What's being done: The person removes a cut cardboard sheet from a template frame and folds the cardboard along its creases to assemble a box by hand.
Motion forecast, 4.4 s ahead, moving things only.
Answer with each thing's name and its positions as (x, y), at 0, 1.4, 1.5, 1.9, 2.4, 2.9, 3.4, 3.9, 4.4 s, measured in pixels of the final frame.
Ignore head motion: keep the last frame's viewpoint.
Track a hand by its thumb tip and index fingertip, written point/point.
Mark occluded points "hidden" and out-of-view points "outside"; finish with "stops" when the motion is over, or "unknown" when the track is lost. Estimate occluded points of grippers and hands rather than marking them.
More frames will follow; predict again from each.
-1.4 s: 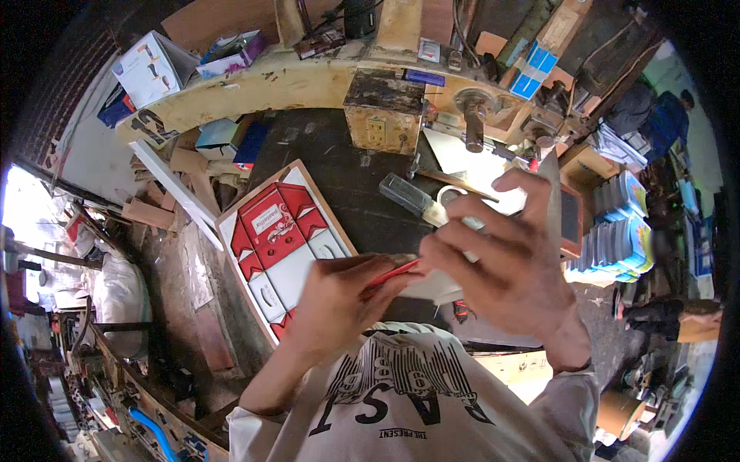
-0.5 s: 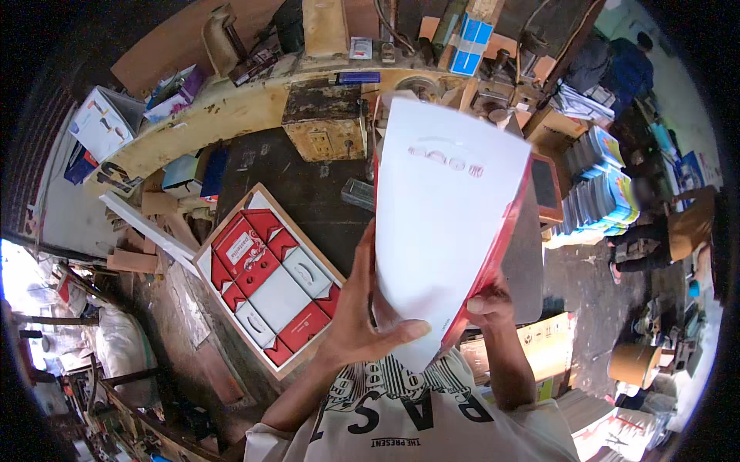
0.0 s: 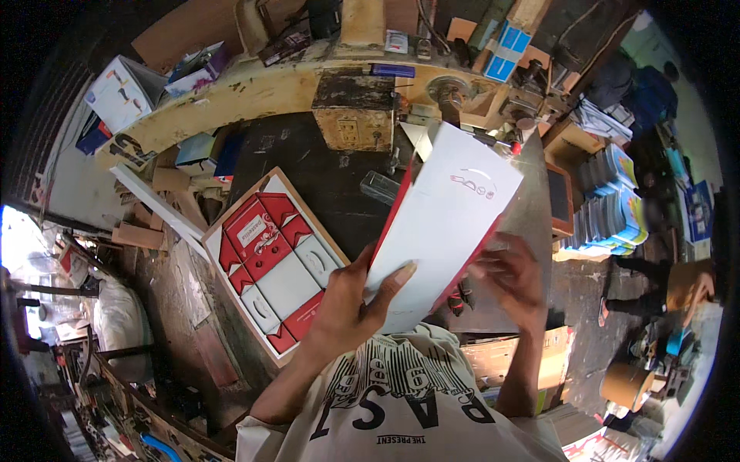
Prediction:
red and white cardboard box blank: (439, 229) (405, 236) (401, 244) (387, 276) (398, 285) (399, 306) (413, 307) (411, 311) (403, 301)
left hand: (404, 275)/(396, 247) (318, 251)/(317, 247) (313, 262)/(316, 262) (345, 284)/(334, 244) (318, 235)/(320, 229) (333, 253)/(305, 239) (411, 301)/(421, 229) (393, 286)/(403, 272) (352, 273)/(317, 223)
right hand: (473, 271)/(481, 242) (554, 216)/(598, 174) (503, 233)/(536, 190) (481, 232)/(488, 199) (459, 253)/(448, 228) (448, 314)/(437, 279) (453, 304)/(443, 293) (464, 279)/(460, 272) (486, 250)/(469, 246)

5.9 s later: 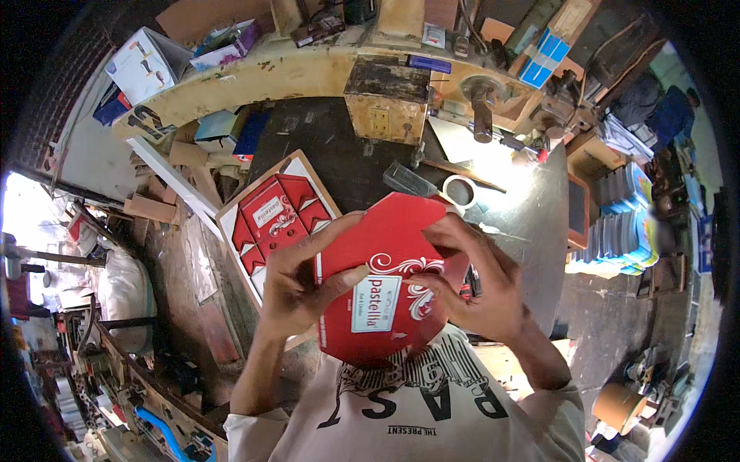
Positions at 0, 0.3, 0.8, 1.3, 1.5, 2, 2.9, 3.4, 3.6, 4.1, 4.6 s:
red and white cardboard box blank: (384, 283) (379, 292) (386, 310) (387, 270) (428, 236) (411, 191) (410, 168) (382, 214) (366, 226) (343, 195) (322, 242)
left hand: (364, 274)/(356, 214) (371, 278)/(360, 216) (357, 276)/(361, 260) (364, 260)/(346, 201) (351, 303)/(352, 246) (364, 244)/(358, 241) (467, 335)/(448, 238) (435, 331)/(408, 257) (438, 305)/(406, 237) (365, 267)/(363, 239) (359, 268)/(359, 238)
right hand: (425, 268)/(431, 219) (407, 285)/(402, 225) (427, 280)/(414, 264) (440, 253)/(428, 230) (503, 187)/(496, 175) (405, 296)/(412, 222) (418, 175)/(418, 159) (345, 263)/(339, 211) (375, 219)/(380, 168) (388, 276)/(383, 213) (398, 271)/(379, 247)

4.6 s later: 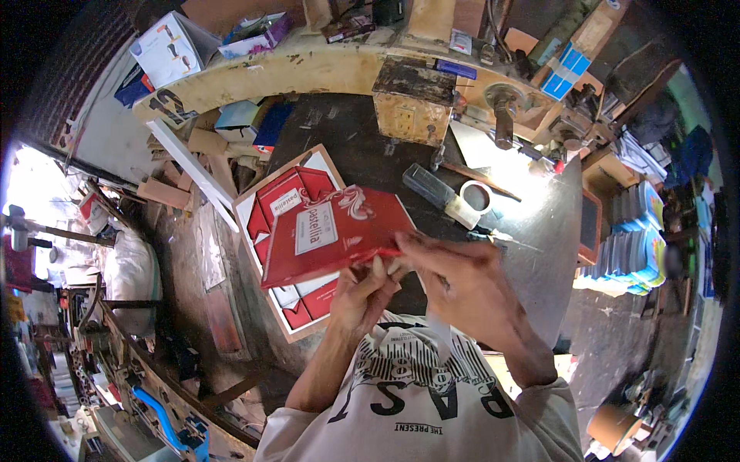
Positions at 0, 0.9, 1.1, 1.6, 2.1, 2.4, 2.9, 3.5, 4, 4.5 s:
red and white cardboard box blank: (341, 234) (348, 244) (342, 256) (361, 231) (345, 242) (350, 227) (357, 243) (362, 236) (374, 202) (419, 282)
left hand: (376, 263)/(377, 234) (384, 279)/(388, 258) (392, 271)/(389, 258) (387, 272)/(364, 228) (382, 280)/(352, 233) (385, 284)/(354, 229) (400, 297)/(376, 261) (407, 301)/(390, 260) (384, 295)/(387, 276) (393, 344)/(405, 325)
right hand: (415, 268)/(398, 242) (408, 296)/(403, 248) (417, 279)/(409, 262) (451, 306)/(437, 272) (448, 316)/(445, 288) (436, 323)/(417, 304) (433, 328)/(410, 297) (418, 293)/(442, 221) (457, 294)/(462, 255) (454, 285)/(457, 248)

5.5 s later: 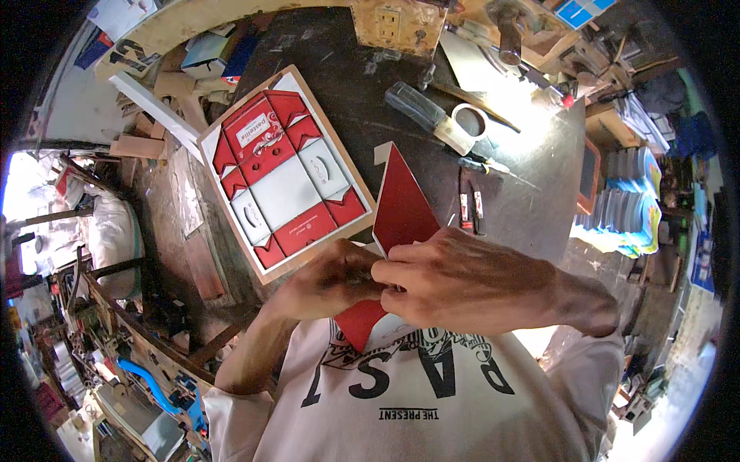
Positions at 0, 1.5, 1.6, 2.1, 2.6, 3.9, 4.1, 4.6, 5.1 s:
red and white cardboard box blank: (393, 248) (372, 236) (344, 214) (346, 163) (348, 167) (377, 286) (375, 286) (370, 282) (341, 174)
left hand: (386, 290)/(395, 272) (365, 285)/(370, 233) (320, 204)/(325, 176) (350, 212)/(342, 171) (396, 248)/(325, 121) (370, 288)/(380, 270) (365, 276)/(382, 261) (374, 274)/(392, 247) (325, 173)/(302, 138)
right hand: (422, 299)/(415, 291) (421, 266)/(433, 230) (416, 249)/(454, 140) (377, 259)/(401, 125) (394, 228)/(409, 157) (403, 263)/(398, 247) (413, 266)/(392, 256) (407, 236)/(373, 209) (391, 257)/(387, 212)

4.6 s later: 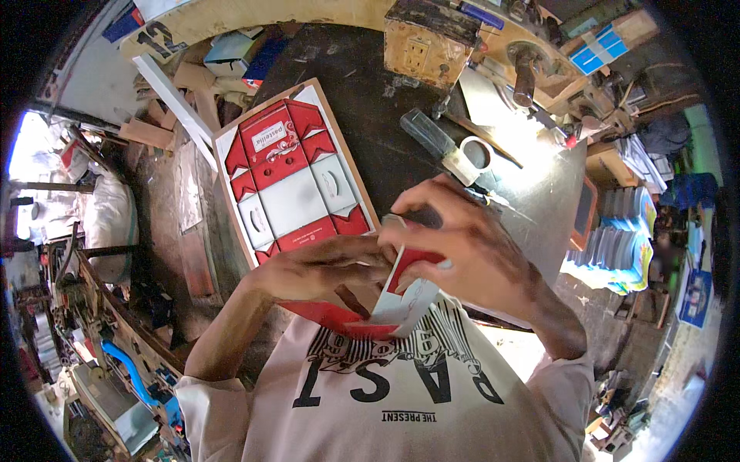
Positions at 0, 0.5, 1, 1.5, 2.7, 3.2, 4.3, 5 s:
red and white cardboard box blank: (376, 295) (364, 191) (357, 189) (363, 191) (407, 209) (369, 177) (369, 259) (381, 264)
left hand: (381, 288)/(398, 265) (350, 188)/(329, 152) (374, 244)/(351, 189) (369, 239)/(349, 186) (357, 248)/(362, 165) (349, 225)/(303, 159) (329, 197)/(341, 203) (345, 221)/(353, 231)
right hand: (414, 256)/(388, 228) (399, 274)/(403, 231) (422, 254)/(405, 233) (407, 267)/(396, 235) (435, 255)/(473, 101) (447, 293)/(491, 178) (409, 315)/(370, 244) (413, 288)/(440, 262)

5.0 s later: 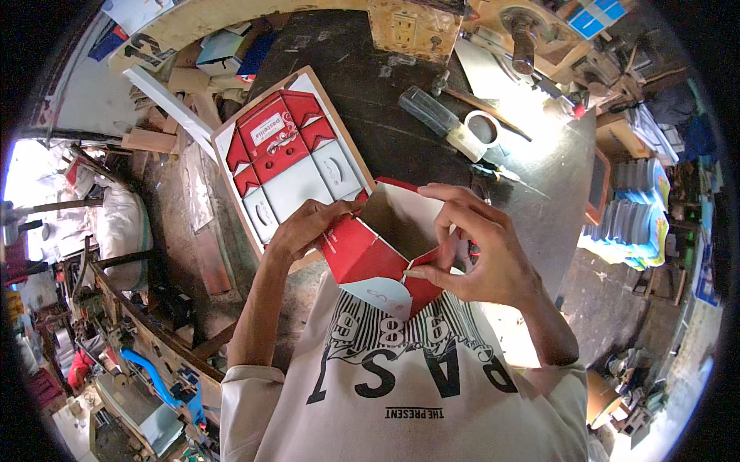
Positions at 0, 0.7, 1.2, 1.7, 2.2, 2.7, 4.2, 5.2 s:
red and white cardboard box blank: (387, 248) (377, 263) (392, 278) (389, 275) (389, 259) (384, 269) (410, 244) (413, 248)
left hand: (348, 206)/(359, 216) (354, 203)/(352, 204) (353, 187)/(357, 232) (361, 181)/(362, 217) (365, 195)/(385, 182) (355, 190)/(385, 195) (412, 332)/(370, 256) (418, 317)/(390, 255)
right hand: (421, 272)/(446, 243) (433, 301)/(446, 168) (402, 268)/(394, 186) (387, 240)/(389, 172) (424, 250)/(395, 200) (398, 265)/(379, 226) (407, 314)/(433, 300) (403, 340)/(475, 184)

